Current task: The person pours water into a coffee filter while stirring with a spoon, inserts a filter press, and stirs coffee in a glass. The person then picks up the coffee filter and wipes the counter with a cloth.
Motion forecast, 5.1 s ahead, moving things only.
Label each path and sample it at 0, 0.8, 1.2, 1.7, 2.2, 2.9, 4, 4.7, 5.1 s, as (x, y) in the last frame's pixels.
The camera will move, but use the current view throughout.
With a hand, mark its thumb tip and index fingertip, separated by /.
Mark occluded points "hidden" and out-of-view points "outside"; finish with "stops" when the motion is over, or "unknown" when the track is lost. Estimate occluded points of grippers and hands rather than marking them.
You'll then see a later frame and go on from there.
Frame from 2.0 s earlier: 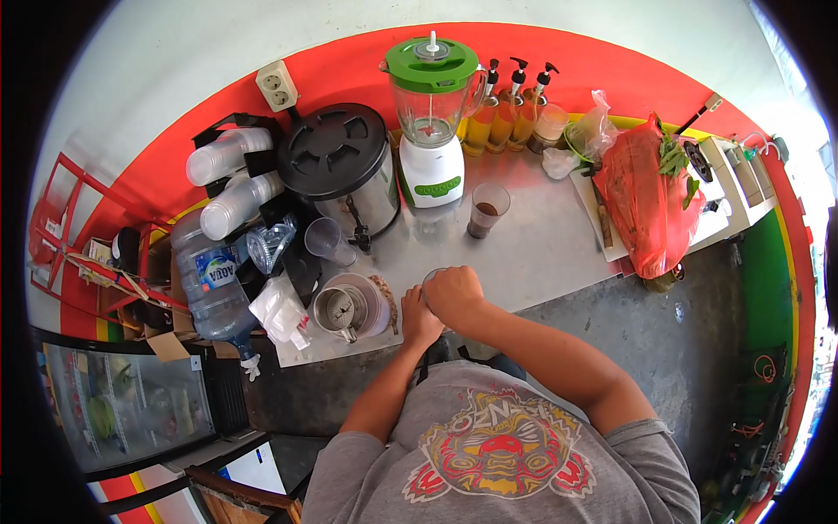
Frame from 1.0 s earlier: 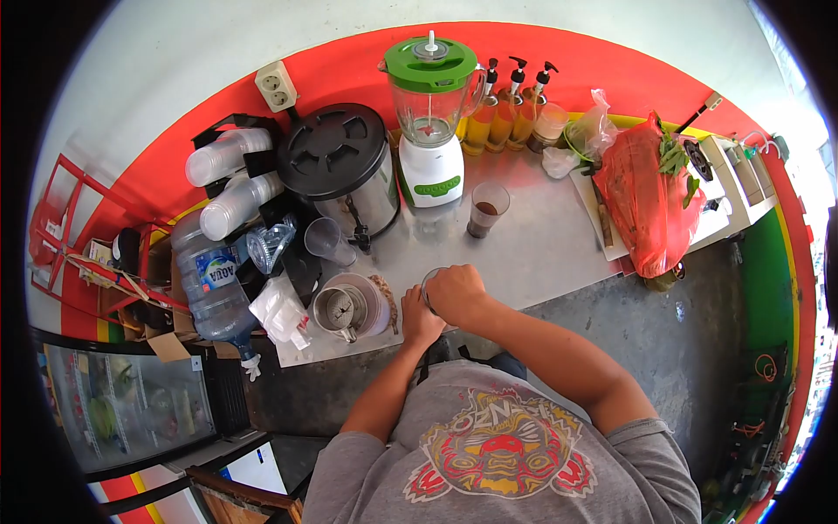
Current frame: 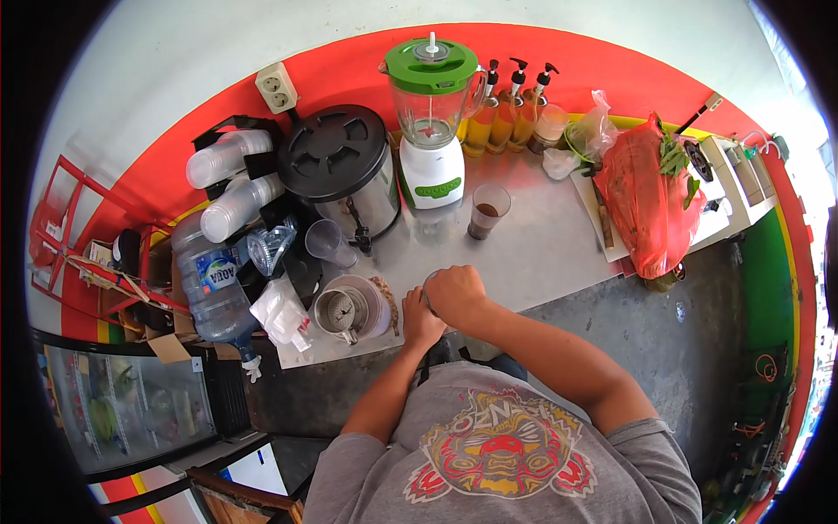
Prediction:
right hand: (442, 304)/(442, 300) (443, 303)/(445, 302) (443, 301)/(445, 298) (441, 297)/(444, 295) (447, 305)/(448, 302) (446, 297)/(448, 296) (446, 281)/(453, 284) (454, 291)/(458, 288) (456, 291)/(459, 289)

